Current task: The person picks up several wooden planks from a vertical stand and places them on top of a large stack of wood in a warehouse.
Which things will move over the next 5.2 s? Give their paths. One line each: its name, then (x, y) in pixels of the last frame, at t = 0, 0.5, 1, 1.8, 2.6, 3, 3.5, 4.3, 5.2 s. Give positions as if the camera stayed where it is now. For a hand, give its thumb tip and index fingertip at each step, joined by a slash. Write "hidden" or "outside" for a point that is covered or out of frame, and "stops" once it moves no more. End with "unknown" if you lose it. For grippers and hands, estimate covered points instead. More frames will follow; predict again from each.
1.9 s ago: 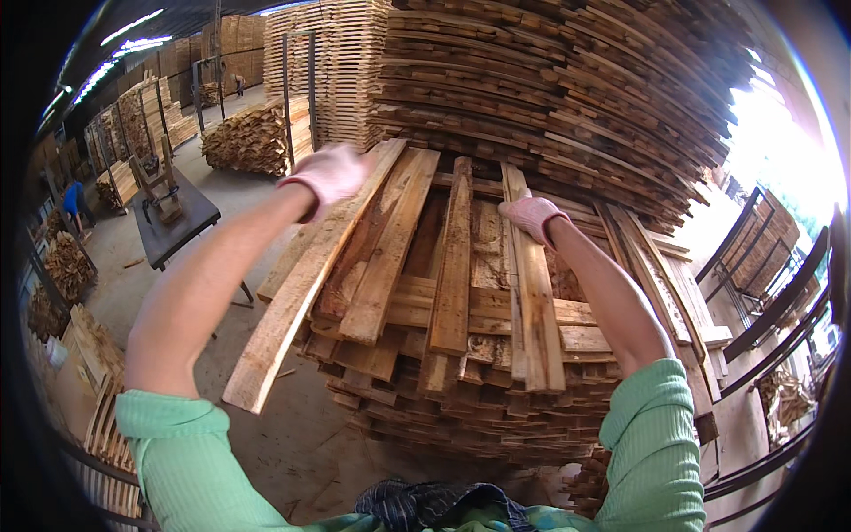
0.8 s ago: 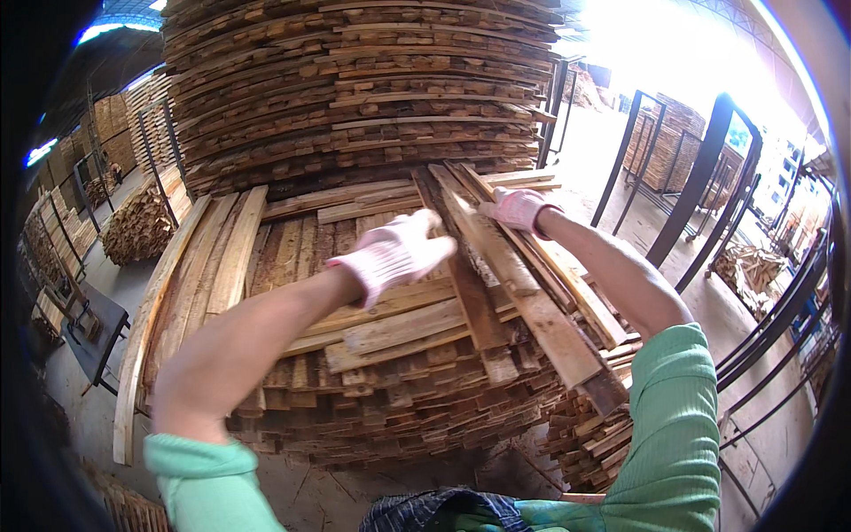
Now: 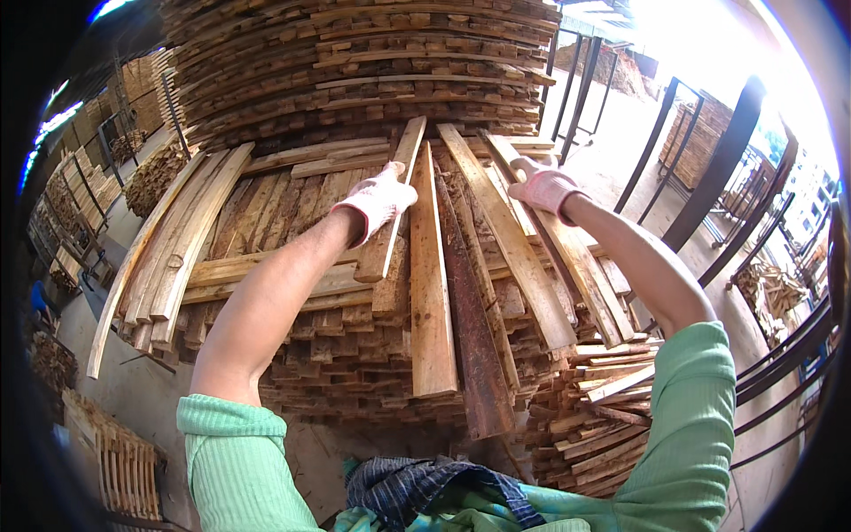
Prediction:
small bunch of wooden planks: (558, 237) (558, 206) (374, 195) (240, 224) (229, 220) (229, 220) (229, 220) (229, 220) hidden
pair of short wooden planks: (394, 213) (244, 224) (223, 223) (201, 229) (202, 217) hidden hidden hidden hidden
pair of reddish wooden planks: (429, 273) (429, 273) (429, 273) (429, 273) (469, 273) (320, 221) (301, 232) (276, 240) (268, 190)
narrow light wooden plank: (509, 237) (509, 237) hidden hidden (564, 243) (552, 215) (592, 225) (329, 230) (285, 185)
left hand: (410, 199)/(399, 169) (256, 216)/(247, 183) (230, 227)/(222, 212) (248, 231)/(237, 197) (490, 211)/(463, 184) (354, 171)/(345, 139) (322, 184)/(311, 157) (271, 178)/(279, 168) (261, 302)/(269, 269)
right hand: (519, 192)/(524, 170) (520, 176)/(518, 150) (315, 155)/(319, 134) (403, 165)/(420, 150) (508, 194)/(506, 187) (510, 178)/(510, 161) (560, 204)/(550, 172) (307, 175)/(310, 172) (468, 164)/(480, 138)

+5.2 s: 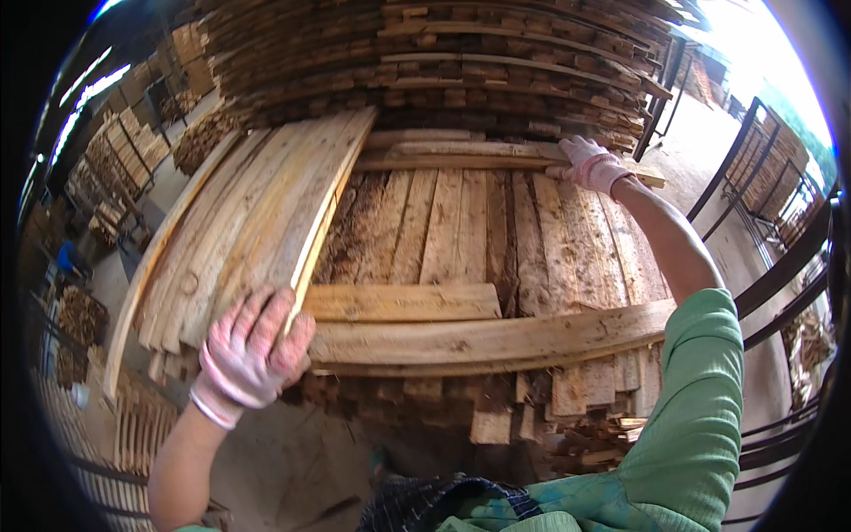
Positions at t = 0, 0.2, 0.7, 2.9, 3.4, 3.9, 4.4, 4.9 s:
pair of reddish wooden planks: (299, 213) (304, 221) (280, 212) stops
left hand: (292, 349)/(302, 319) (349, 394)/(348, 342) (335, 367)/(332, 320) outside outside outside outside outside
right hand: (552, 175)/(567, 144) (553, 172)/(568, 140) (536, 367)/(541, 289) outside outside outside outside outside

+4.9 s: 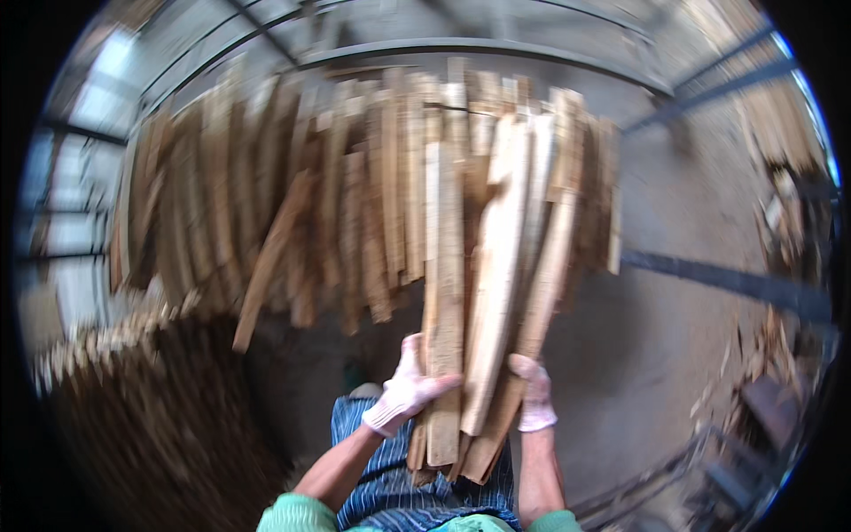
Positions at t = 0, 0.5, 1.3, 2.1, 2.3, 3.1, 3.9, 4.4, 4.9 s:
bundle of wooden planks: (489, 293) (344, 283) hidden hidden hidden hidden hidden hidden hidden
left hand: (460, 376)/(430, 334) (328, 470)/(292, 393) unknown
right hand: (518, 356)/(510, 344) (428, 395)/(412, 355) unknown

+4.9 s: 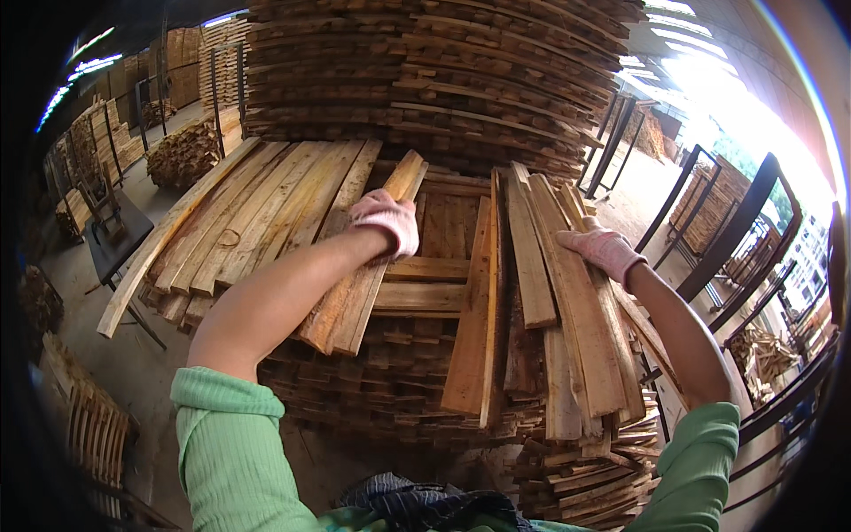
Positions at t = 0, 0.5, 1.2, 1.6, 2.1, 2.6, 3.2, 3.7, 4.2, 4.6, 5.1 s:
pair of tan wooden planks: (370, 259) (372, 252) (359, 235) (359, 235) (359, 235) (359, 235) (359, 235) (359, 235) (359, 235) (359, 235) hidden
bark-covered wooden planks: (479, 293) (479, 293) (480, 290) (406, 257) (386, 273) (410, 262) (400, 260) (387, 221) stops
pair of light wooden planks: hidden hidden (609, 303) (609, 302) (620, 285) (599, 246) (481, 255) (432, 243) (420, 225) (411, 218) (411, 218)
long split-ended wooden plank: hidden hidden hidden hidden hidden hidden hidden hidden (572, 328) (540, 312) (446, 286)
yellowish wooden plank: hidden hidden hidden hidden hidden hidden hidden hidden hidden (623, 313) (612, 276)
left hand: (400, 234)/(387, 197) (398, 211)/(400, 175) (494, 229)/(484, 196) (436, 190)/(419, 170) (412, 230)/(415, 205) (408, 217)/(409, 195) (420, 191)/(412, 192) (427, 391)/(436, 332) (418, 320)/(420, 274) (557, 252)/(530, 234) (507, 219)/(485, 200)
right hand: (552, 236)/(583, 217) (545, 239)/(562, 229) (563, 253)/(590, 210) (563, 257)/(585, 214) (597, 258)/(597, 218) (553, 206)/(550, 164) (450, 212)/(455, 199) (406, 204)/(411, 194) (569, 247)/(589, 220) (610, 244)/(601, 242) (554, 216)/(558, 211)

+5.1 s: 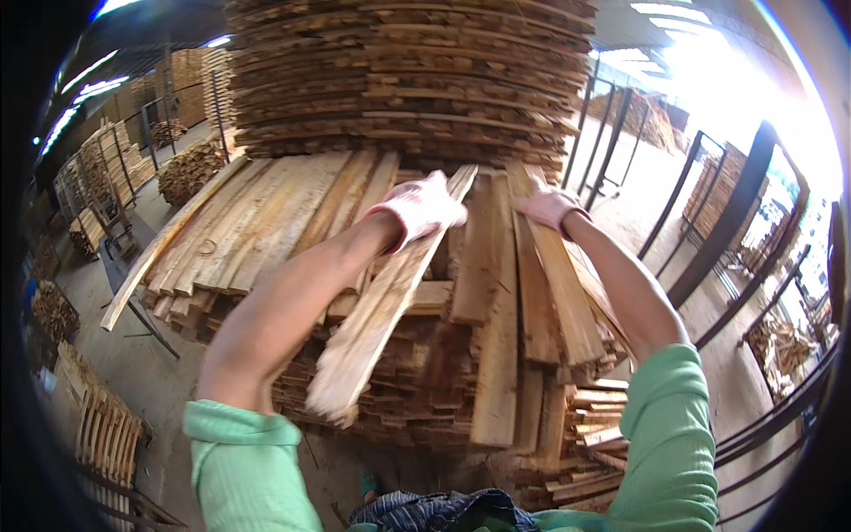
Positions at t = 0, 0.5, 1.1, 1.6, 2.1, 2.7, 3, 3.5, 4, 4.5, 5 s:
long split-ended wooden plank: (392, 286) (242, 267) (239, 263) (236, 262) (241, 251) stops
yellowish wooden plank: (556, 263) (428, 193) (387, 220) (377, 238) (374, 235) (389, 223) (389, 223) (389, 223) hidden hidden hidden
pale plank paired with dark plank: hidden hidden (468, 255) (468, 255) (468, 255) (472, 260) (484, 255) (408, 262) (430, 265) (429, 260) (400, 236)
wide long wooden plank: hidden hidden hidden hidden (504, 307) (504, 307) (504, 307) (504, 307) (504, 307) (504, 307) (478, 309)
long tan wooden plank: hidden hidden hidden hidden hidden (597, 332) (587, 322) (566, 311) (598, 269) (584, 292) (577, 287)
left hand: (447, 214)/(430, 198) (274, 244)/(266, 219) (282, 243)/(267, 216) (275, 248)/(258, 217) (380, 351)/(402, 288) (453, 240)/(459, 234) (472, 223)/(476, 212) (440, 240)/(441, 203) (445, 245)/(438, 206) (430, 243)/(426, 209) (480, 228)/(463, 209)
right hand: (517, 209)/(523, 204) (449, 185)/(445, 166) (416, 192)/(416, 187) (405, 207)/(394, 195) (373, 189)/(387, 182) (545, 258)/(553, 247) (558, 258)/(558, 260) (534, 243)/(537, 245) (568, 209)/(568, 194) (570, 245)/(558, 240) (549, 230)/(542, 218)

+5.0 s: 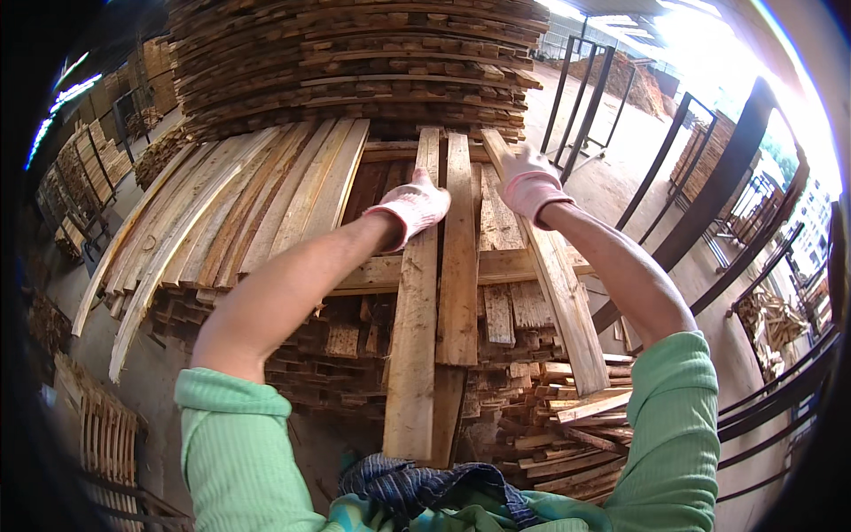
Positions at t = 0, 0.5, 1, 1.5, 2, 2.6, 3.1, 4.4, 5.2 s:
long split-ended wooden plank: (179, 233) (179, 233) (179, 233) (179, 233) (179, 233) (179, 233) (179, 233) (167, 255) (107, 239)
wide long wooden plank: (418, 286) (335, 259) (191, 256) (250, 252) (245, 246) (254, 253) (363, 270) (148, 258) (88, 238)
long tan wooden plank: (552, 259) (570, 256) (570, 256) (570, 256) (570, 254) (471, 241) (517, 245) (547, 238) (341, 221)
pair of brown wooden planks: (459, 253) (487, 260) (459, 240) (378, 224) (369, 221) (369, 221) hidden hidden hidden
left hand: (435, 191)/(420, 171) (394, 154)/(373, 120) (265, 161)/(262, 135) (324, 195)/(312, 153) (312, 194)/(306, 147) (332, 180)/(326, 146) (393, 180)/(379, 157) (217, 245)/(215, 190) (129, 200)/(135, 185)
right hand: (520, 194)/(514, 179) (481, 214)/(466, 205) (455, 206)/(450, 187) (376, 185)/(384, 179) (527, 208)/(541, 172) (433, 180)/(436, 168) (415, 178)/(420, 172) (515, 209)/(518, 184) (317, 196)/(328, 167)

